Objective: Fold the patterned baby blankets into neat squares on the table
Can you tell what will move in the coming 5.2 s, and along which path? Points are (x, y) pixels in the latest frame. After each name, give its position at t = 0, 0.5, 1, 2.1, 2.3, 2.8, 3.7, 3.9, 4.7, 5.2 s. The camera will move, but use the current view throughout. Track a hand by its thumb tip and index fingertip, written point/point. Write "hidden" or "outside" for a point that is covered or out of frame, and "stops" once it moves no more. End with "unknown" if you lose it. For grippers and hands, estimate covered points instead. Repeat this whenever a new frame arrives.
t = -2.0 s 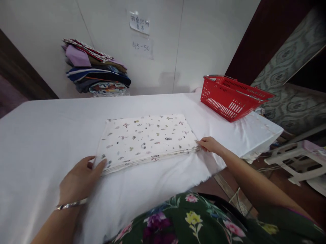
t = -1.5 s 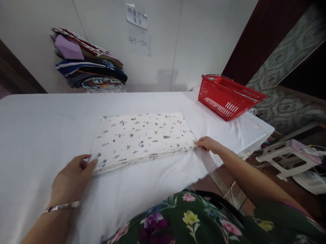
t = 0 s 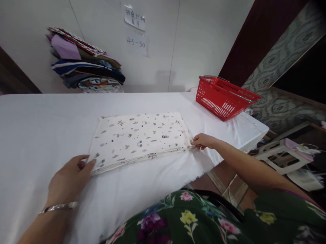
white patterned baby blanket: (141, 138) (141, 138) (141, 139) (144, 138) (145, 138) (144, 141) (149, 144) stops
left hand: (96, 158)/(89, 158) (95, 159)/(89, 158) (95, 159)/(89, 158) (93, 159)/(87, 159) (98, 159)/(87, 159) (93, 164)/(85, 160) (131, 123)/(126, 118) stops
right hand: (190, 145)/(195, 144) (190, 147)/(195, 146) (192, 143)/(195, 142) (193, 147)/(195, 146) (193, 147)/(195, 146) (194, 147)/(193, 144) (177, 113)/(179, 116) (176, 115)/(178, 117) (177, 114)/(178, 117) (176, 110)/(176, 110)

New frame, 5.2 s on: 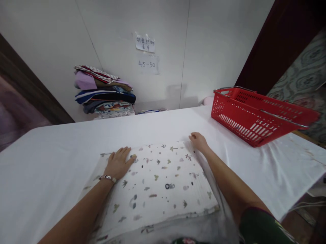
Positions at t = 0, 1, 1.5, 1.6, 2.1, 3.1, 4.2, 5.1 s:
left hand: (134, 157)/(130, 149) (129, 155)/(127, 148) (123, 170)/(119, 159) (123, 169)/(119, 159) (118, 161)/(114, 154) (90, 206)/(86, 209) (84, 206)/(76, 214) (76, 201)/(69, 208)
right hand: (188, 137)/(188, 135) (172, 153)/(176, 141) (145, 163)/(148, 150) (145, 162)/(149, 149) (140, 167)/(143, 153) outside/(107, 212) (134, 194)/(138, 171) (198, 162)/(198, 154)

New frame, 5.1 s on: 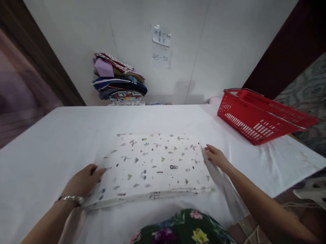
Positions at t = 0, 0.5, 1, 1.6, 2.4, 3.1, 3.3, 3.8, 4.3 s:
white patterned baby blanket: (155, 165) (155, 164) (157, 164) (162, 154) (164, 151) stops
left hand: (105, 167)/(98, 172) (100, 177)/(92, 180) unknown
right hand: (204, 150)/(204, 145) (196, 138)/(198, 134) (192, 138)/(193, 136) (192, 129)/(195, 124) (188, 172)/(182, 169) (191, 171)/(186, 170) stops

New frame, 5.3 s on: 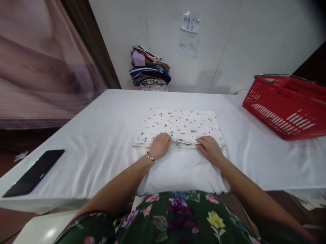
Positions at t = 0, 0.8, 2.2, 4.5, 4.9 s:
white patterned baby blanket: (180, 127) (183, 130) (178, 130) (177, 131) (176, 64)
left hand: (172, 140)/(170, 142) (175, 148)/(171, 146) (136, 141)/(138, 141) (153, 102)/(150, 101) (126, 35)/(125, 30)
right hand: (197, 145)/(195, 140) (203, 148)/(197, 143) (215, 147)/(212, 140) (211, 110)/(210, 108) (236, 58)/(238, 53)

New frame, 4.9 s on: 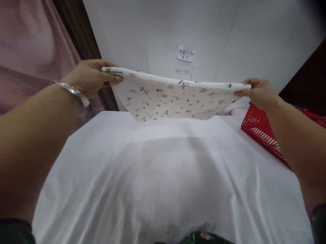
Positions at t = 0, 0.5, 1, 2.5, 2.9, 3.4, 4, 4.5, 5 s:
white patterned baby blanket: (176, 98) (173, 153) (170, 168) stops
left hand: (124, 76)/(124, 70) (125, 181)/(132, 178) (112, 205)/(122, 195) (142, 177)/(141, 161) (143, 175)/(142, 161) (142, 175)/(143, 162) (138, 176)/(137, 163) (138, 177)/(137, 163) (136, 172)/(135, 161)
right hand: (236, 92)/(237, 88) (223, 171)/(217, 169) (232, 192)/(221, 187) (211, 151)/(213, 152) (214, 165)/(218, 166) (221, 169)/(223, 172) (211, 158)/(215, 161) (212, 153)/(214, 156) (204, 143)/(206, 145)

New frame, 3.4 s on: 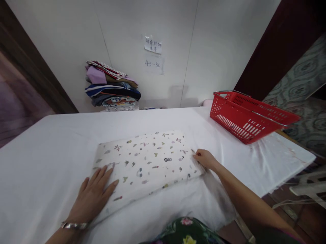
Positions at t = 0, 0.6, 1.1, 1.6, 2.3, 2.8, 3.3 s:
left hand: (114, 184)/(114, 169) (109, 185)/(108, 171) (109, 187)/(107, 171) (105, 182)/(103, 170) (107, 181)/(104, 171) (107, 180)/(105, 170) (103, 183)/(103, 172)
right hand: (195, 156)/(197, 158) (187, 147)/(190, 150) (187, 143)/(189, 145) (180, 135)/(182, 137) (181, 134)/(183, 134) (188, 146)/(188, 142) (197, 156)/(197, 152)

